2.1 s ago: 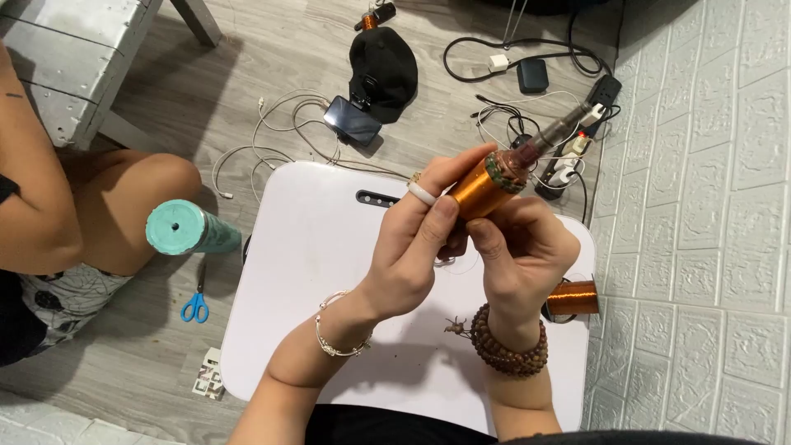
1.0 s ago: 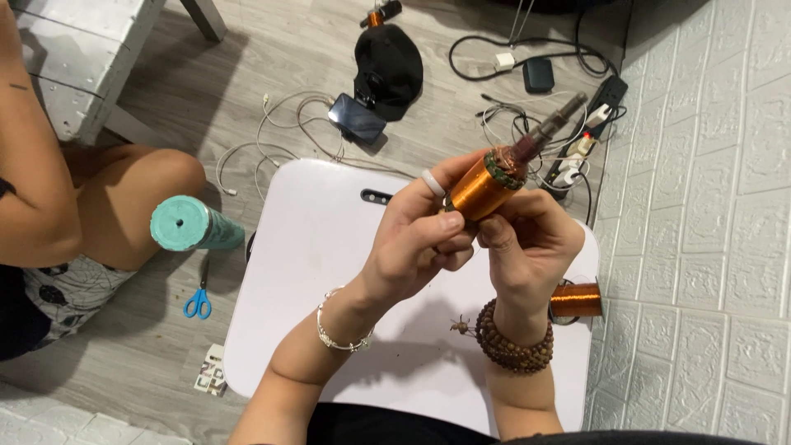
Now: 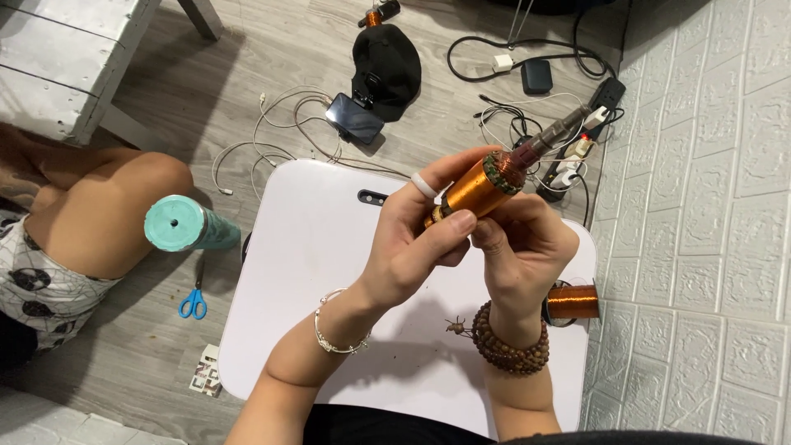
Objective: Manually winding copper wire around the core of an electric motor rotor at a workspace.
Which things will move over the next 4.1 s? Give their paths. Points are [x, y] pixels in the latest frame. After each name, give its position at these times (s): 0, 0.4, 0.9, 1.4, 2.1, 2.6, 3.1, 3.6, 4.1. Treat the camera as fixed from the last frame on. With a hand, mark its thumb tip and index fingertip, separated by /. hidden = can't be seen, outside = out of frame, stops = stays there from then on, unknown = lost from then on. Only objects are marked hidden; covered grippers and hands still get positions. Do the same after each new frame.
copper-wound motor rotor: [483, 187] [484, 189] [490, 187] [473, 183] [483, 179] [480, 179] [484, 175] [486, 177] [479, 171]
small metal-ring bobbin with copper wire: [442, 258] [440, 256] [439, 254] [441, 255] [442, 253] [447, 255] [457, 248] [446, 261] [445, 248]
left hand: [470, 218]/[494, 153] [461, 205]/[498, 157] [456, 220]/[493, 159] [444, 209]/[476, 160] [465, 213]/[482, 152] [456, 199]/[481, 154] [448, 186]/[480, 154] [463, 196]/[489, 163] [445, 175]/[477, 144]
right hand: [478, 219]/[489, 217] [483, 223]/[489, 215] [482, 216]/[495, 218] [475, 216]/[488, 223] [474, 211]/[484, 208] [481, 209]/[484, 200] [476, 209]/[480, 207] [480, 213]/[487, 208] [474, 204]/[485, 216]

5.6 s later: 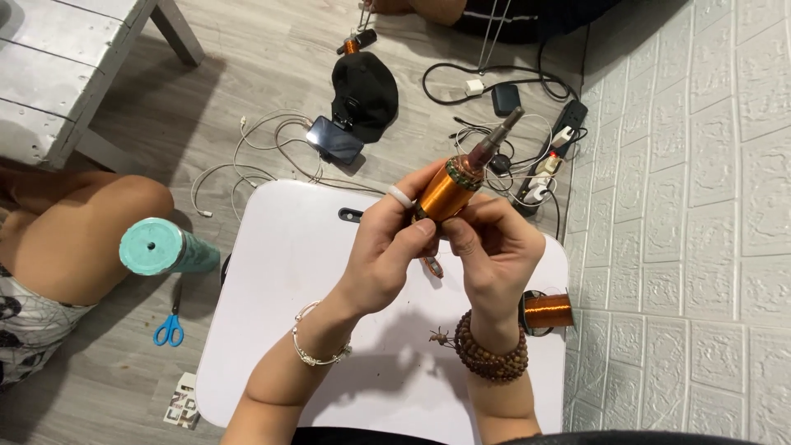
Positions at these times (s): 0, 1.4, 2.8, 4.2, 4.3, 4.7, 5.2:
small metal-ring bobbin with copper wire: [431, 263] [430, 266] [421, 286] stops
right hand: [451, 219]/[462, 230] [447, 227]/[454, 226] [445, 228]/[448, 241] [451, 222]/[452, 230] [447, 221]/[451, 228] stops

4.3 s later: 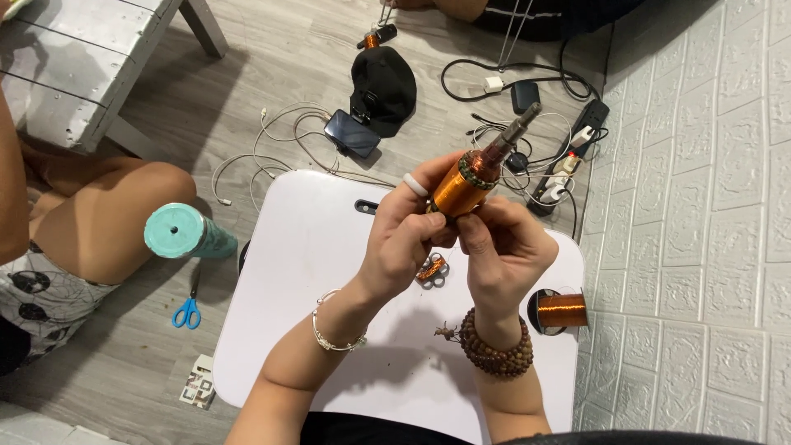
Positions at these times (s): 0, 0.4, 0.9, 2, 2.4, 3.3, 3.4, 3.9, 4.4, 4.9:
small metal-ring bobbin with copper wire: [431, 269] [432, 270] [433, 273] [432, 270] [433, 272] [445, 269] [445, 270] [438, 269] [445, 273] [447, 259]
left hand: [442, 216]/[470, 147] [446, 215]/[473, 147] [442, 199]/[476, 156] [441, 227]/[467, 160] [440, 229]/[466, 164] [456, 209]/[473, 147] [453, 211]/[475, 158] [448, 198]/[477, 146] [459, 214]/[481, 152] [446, 209]/[485, 162]
right hand: [465, 211]/[468, 219] [466, 210]/[467, 216] [462, 212]/[462, 219] [454, 219]/[463, 226] [454, 219]/[464, 227] [449, 215]/[457, 204] [447, 218]/[455, 211] [458, 213]/[469, 210] [457, 210]/[464, 208] [455, 220]/[463, 213]

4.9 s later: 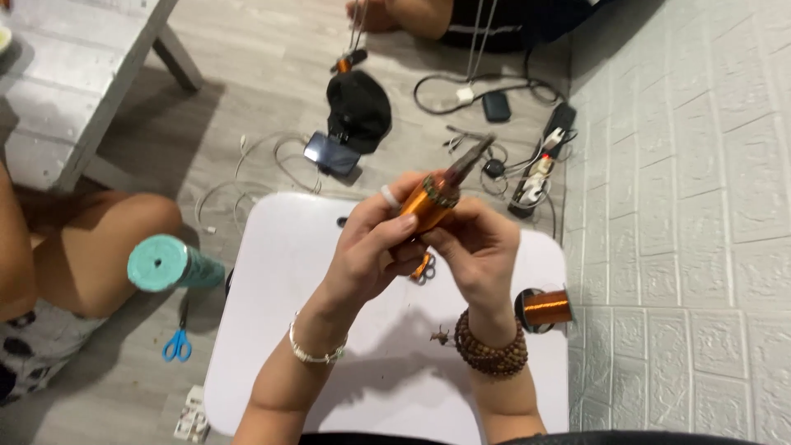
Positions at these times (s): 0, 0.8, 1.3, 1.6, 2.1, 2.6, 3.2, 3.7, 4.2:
copper-wound motor rotor: [429, 204] [441, 206] [442, 199] [445, 202] [433, 198] [434, 197] [440, 199] [436, 204] [434, 205]
left hand: [413, 218]/[447, 171] [427, 228]/[442, 173] [421, 225]/[437, 170] [421, 228]/[441, 177] [412, 219]/[426, 173] [411, 217]/[435, 171] [418, 223]/[441, 165] [417, 234]/[440, 177] [415, 229]/[435, 172]
right hand: [425, 228]/[432, 221] [426, 235]/[434, 230] [430, 226]/[435, 225] [433, 228]/[437, 228] [413, 237]/[419, 244] [439, 228]/[439, 231] [435, 224]/[434, 228] [431, 229]/[430, 233] [428, 231]/[430, 237]

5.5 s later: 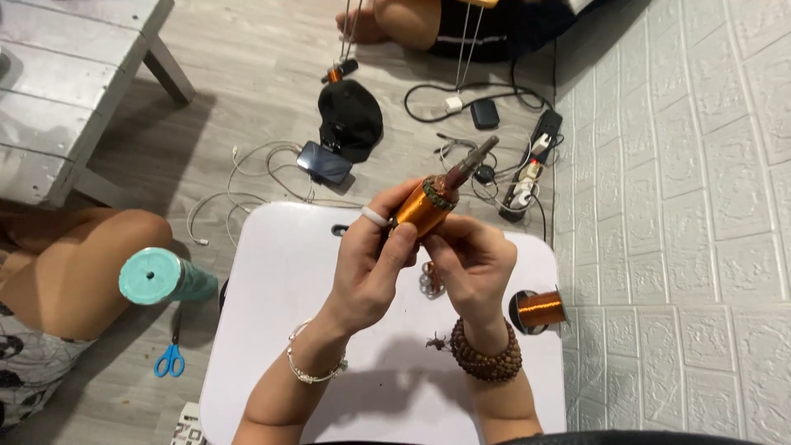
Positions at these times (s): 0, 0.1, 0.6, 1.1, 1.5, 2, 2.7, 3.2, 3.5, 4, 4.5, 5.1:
copper-wound motor rotor: [425, 208] [430, 207] [428, 212] [426, 212] [424, 208] [439, 205] [432, 210] [430, 208] [432, 207] [435, 217] [439, 225] [381, 227]
small metal-ring bobbin with copper wire: [431, 279] [436, 281] [425, 283] [424, 284] [427, 282] [422, 282] [419, 281] [418, 278] [415, 284] hidden hidden hidden
left hand: [412, 220]/[431, 171] [408, 223]/[426, 172] [413, 240]/[427, 174] [405, 244]/[427, 183] [413, 240]/[425, 181] [413, 221]/[435, 179] [406, 234]/[430, 188] [403, 217]/[428, 183] [413, 237]/[426, 182] [422, 246]/[428, 187] [430, 254]/[429, 194] [377, 260]/[374, 189]
right hand: [428, 239]/[426, 238] [431, 236]/[428, 233] [429, 240]/[426, 237] [432, 238]/[430, 235] [427, 236]/[427, 235] [434, 233]/[435, 239] [437, 241]/[439, 237] [432, 235]/[435, 233] [438, 238]/[441, 242] [439, 251]/[431, 236] [435, 227]/[437, 251] [425, 225]/[419, 231]

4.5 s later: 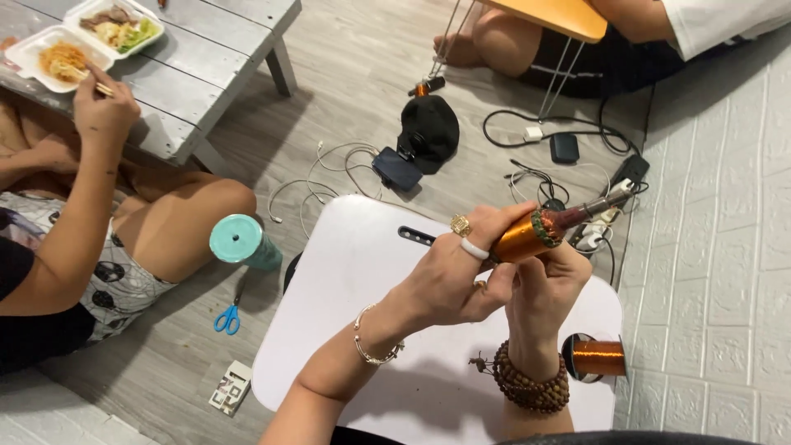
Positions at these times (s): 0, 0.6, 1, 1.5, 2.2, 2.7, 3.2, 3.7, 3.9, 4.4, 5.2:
copper-wound motor rotor: [529, 236] [479, 224] [449, 212] [418, 201] [370, 192] [462, 220] [491, 218] [508, 221] [514, 216] [507, 216] [504, 211]
small metal-ring bobbin with copper wire: hidden hidden [460, 283] [507, 310] [493, 315] [481, 319] [487, 318] [497, 302] [497, 300] [489, 299] [487, 293]
left hand: [513, 262]/[526, 204] [467, 254]/[480, 188] [436, 241]/[445, 179] [406, 234]/[410, 170] [365, 227]/[364, 163] [446, 252]/[469, 192] [477, 245]/[492, 187] [487, 240]/[511, 200] [492, 231]/[518, 183] [492, 242]/[513, 191] [486, 235]/[518, 182]
right hand: [517, 240]/[513, 264] [499, 239]/[493, 244] [502, 258]/[496, 262] [526, 286]/[516, 288] [526, 297]/[518, 305] [493, 293]/[496, 252] [488, 264]/[495, 255] [515, 250]/[522, 255] [516, 245]/[521, 248] [510, 246]/[518, 249] [508, 244]/[516, 249]

